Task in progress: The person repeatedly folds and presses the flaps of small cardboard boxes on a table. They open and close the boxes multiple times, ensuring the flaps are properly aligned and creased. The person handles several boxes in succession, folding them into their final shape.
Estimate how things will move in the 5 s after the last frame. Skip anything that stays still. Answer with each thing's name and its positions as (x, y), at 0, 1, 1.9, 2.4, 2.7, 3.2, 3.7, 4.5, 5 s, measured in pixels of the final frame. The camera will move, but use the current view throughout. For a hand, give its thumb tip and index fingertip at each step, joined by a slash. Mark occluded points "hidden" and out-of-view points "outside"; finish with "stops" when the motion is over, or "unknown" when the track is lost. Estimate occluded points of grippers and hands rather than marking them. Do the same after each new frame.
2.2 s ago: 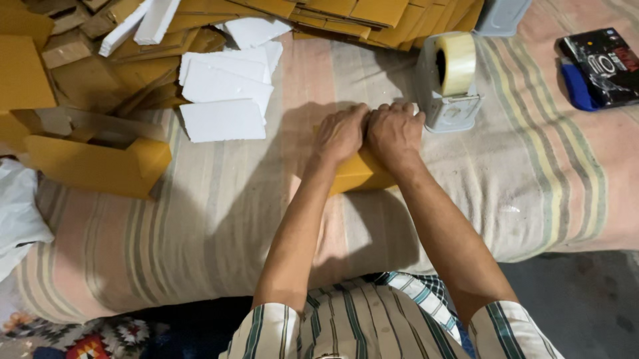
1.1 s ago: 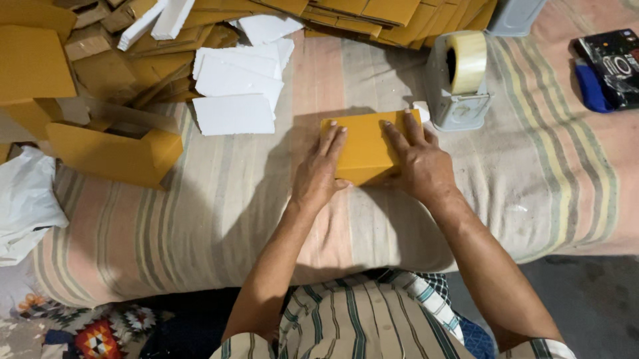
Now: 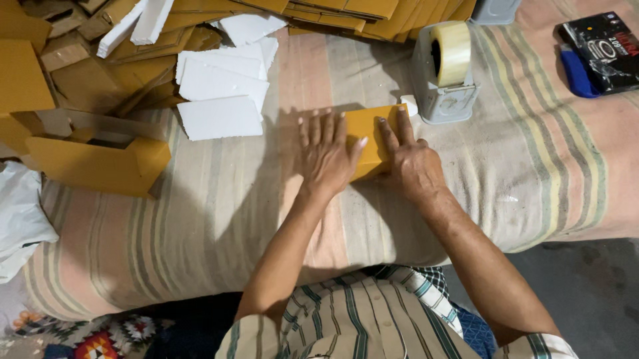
small yellow cardboard box: (363, 140) (360, 143) (351, 152) (351, 150) (351, 152) (360, 153) (354, 144) stops
left hand: (364, 139)/(339, 110) (334, 110)/(327, 118) (304, 141)/(296, 117) (346, 178)/(329, 153) (306, 160)/(283, 130) (341, 147)/(326, 121) (325, 132)/(295, 105) (364, 90)/(356, 105) (338, 98)/(327, 107)
right hand: (384, 172)/(384, 117) (328, 101)/(351, 110) (385, 151)/(414, 126) (340, 186)/(365, 147) (368, 189)/(372, 152) (368, 138)/(382, 111) (324, 104)/(337, 81) (366, 114)/(372, 103) (351, 105)/(360, 106)

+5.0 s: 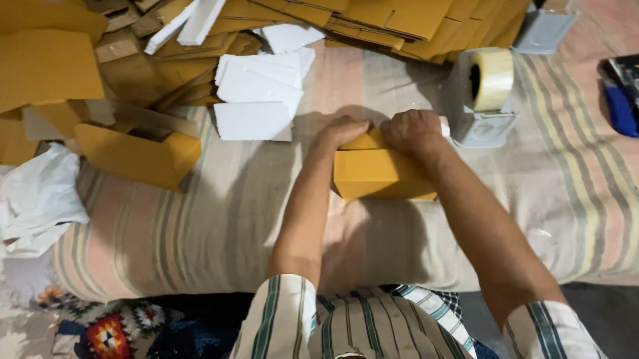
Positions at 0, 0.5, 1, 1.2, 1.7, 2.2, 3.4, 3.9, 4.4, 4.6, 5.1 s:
small yellow cardboard box: (383, 165) (389, 163) (377, 166) (378, 165) (391, 166) (385, 167) (381, 162) (377, 161) (383, 154) (383, 151) (382, 156)
left hand: (376, 121)/(363, 128) (378, 117)/(357, 123) (369, 117)/(358, 128) (364, 118)/(354, 131) (382, 139)/(370, 118) (362, 131)/(350, 126) (358, 125)/(350, 125) (369, 209)/(346, 166) (374, 199)/(350, 148) (389, 175)/(392, 148) (382, 133)/(365, 111)
right hand: (389, 128)/(396, 131) (400, 119)/(410, 129) (388, 144)/(406, 118) (390, 147)/(405, 118) (403, 145)/(426, 115) (385, 136)/(400, 128) (378, 174)/(403, 130) (388, 185)/(397, 135) (409, 176)/(399, 141) (416, 172)/(401, 142) (391, 175)/(398, 138)

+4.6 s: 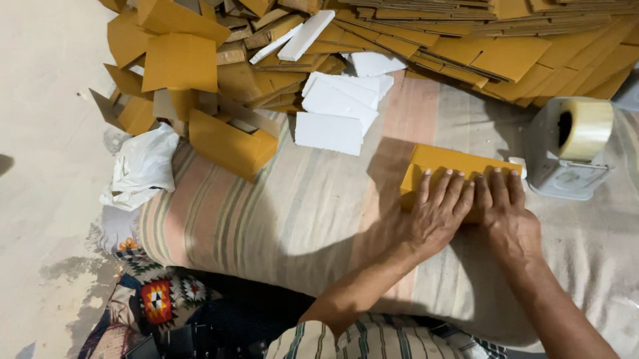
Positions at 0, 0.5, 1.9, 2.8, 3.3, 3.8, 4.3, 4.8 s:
left hand: (463, 204)/(473, 177) (463, 163)/(446, 141) (458, 142)/(440, 157) (451, 144)/(437, 155) (450, 142)/(437, 151) (468, 157)/(454, 150) (488, 171)/(477, 149) (441, 154)/(427, 137)
right hand: (493, 206)/(483, 174) (469, 202)/(481, 169) (472, 152)/(480, 159) (487, 170)/(502, 153) (476, 171)/(492, 144) (483, 170)/(502, 155) (494, 173)/(517, 166) (492, 173)/(515, 163)

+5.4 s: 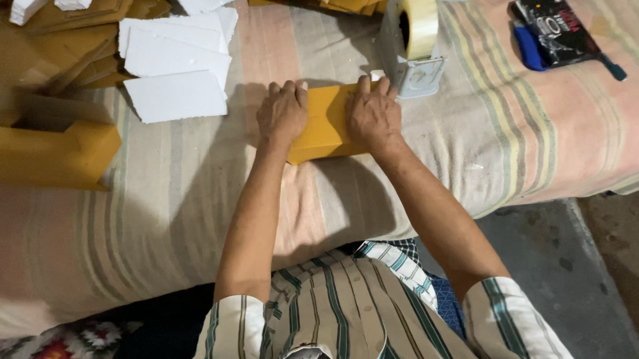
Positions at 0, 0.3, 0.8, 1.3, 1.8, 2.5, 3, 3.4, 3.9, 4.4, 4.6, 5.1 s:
left hand: (303, 86)/(298, 87) (294, 85)/(288, 88) (292, 80)/(284, 89) (321, 155)/(294, 120) (305, 133)/(275, 77) (244, 90)/(273, 115) (294, 96)/(285, 98) (289, 126)/(290, 122) (314, 119)/(272, 98) (317, 124)/(305, 106) (319, 130)/(299, 102) (312, 122)/(285, 104)
right hand: (352, 95)/(368, 82) (300, 92)/(310, 88) (332, 157)/(342, 90) (338, 151)/(349, 86) (362, 139)/(359, 90) (360, 102)/(374, 101) (371, 98)/(372, 88) (361, 115)/(368, 88) (360, 119)/(366, 85) (369, 107)/(370, 104) (355, 108)/(370, 84) (307, 114)/(314, 86)

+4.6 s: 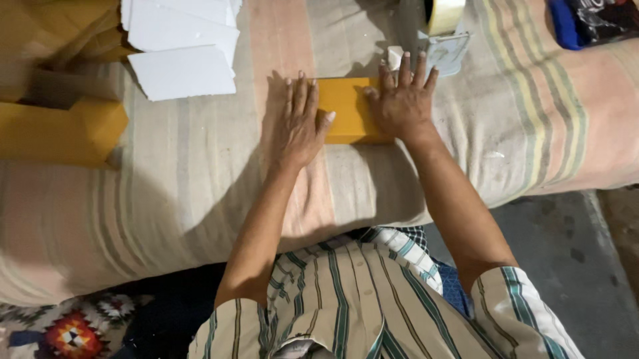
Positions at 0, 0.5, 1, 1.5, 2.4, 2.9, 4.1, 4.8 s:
small yellow cardboard box: (349, 110) (350, 106) (345, 106) (343, 105) (337, 99) (342, 101) (333, 98) (336, 94)
left hand: (330, 114)/(311, 83) (324, 105)/(296, 84) (333, 86)/(296, 84) (300, 85)/(298, 92) (294, 86)/(300, 99) (292, 76)/(299, 102) (338, 137)/(319, 80) (346, 131)/(334, 67)
right hand: (370, 91)/(387, 63) (318, 96)/(326, 65) (375, 97)/(395, 70) (373, 85)/(398, 60) (366, 66)/(391, 36) (319, 72)/(331, 74) (354, 136)/(352, 68) (354, 137)/(358, 68)

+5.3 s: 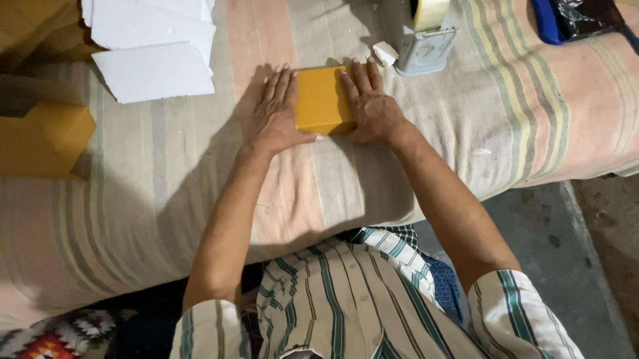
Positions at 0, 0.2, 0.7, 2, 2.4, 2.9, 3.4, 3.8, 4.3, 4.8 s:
small yellow cardboard box: hidden hidden hidden hidden hidden outside outside (312, 100) (315, 85) (329, 100)
left hand: (320, 141)/(292, 73) (335, 139)/(304, 71) (325, 106)/(298, 66) outside (283, 105)/(276, 109) (276, 93)/(272, 101) (278, 95)/(271, 101) (223, 94)/(218, 91) (218, 109)/(231, 90) (234, 107)/(244, 92)
right hand: (349, 137)/(345, 69) (343, 140)/(345, 69) (340, 136)/(341, 68) (374, 107)/(369, 93) (353, 109)/(356, 89) outside outside (415, 124)/(408, 131) (402, 83)/(396, 67) (407, 122)/(408, 72)

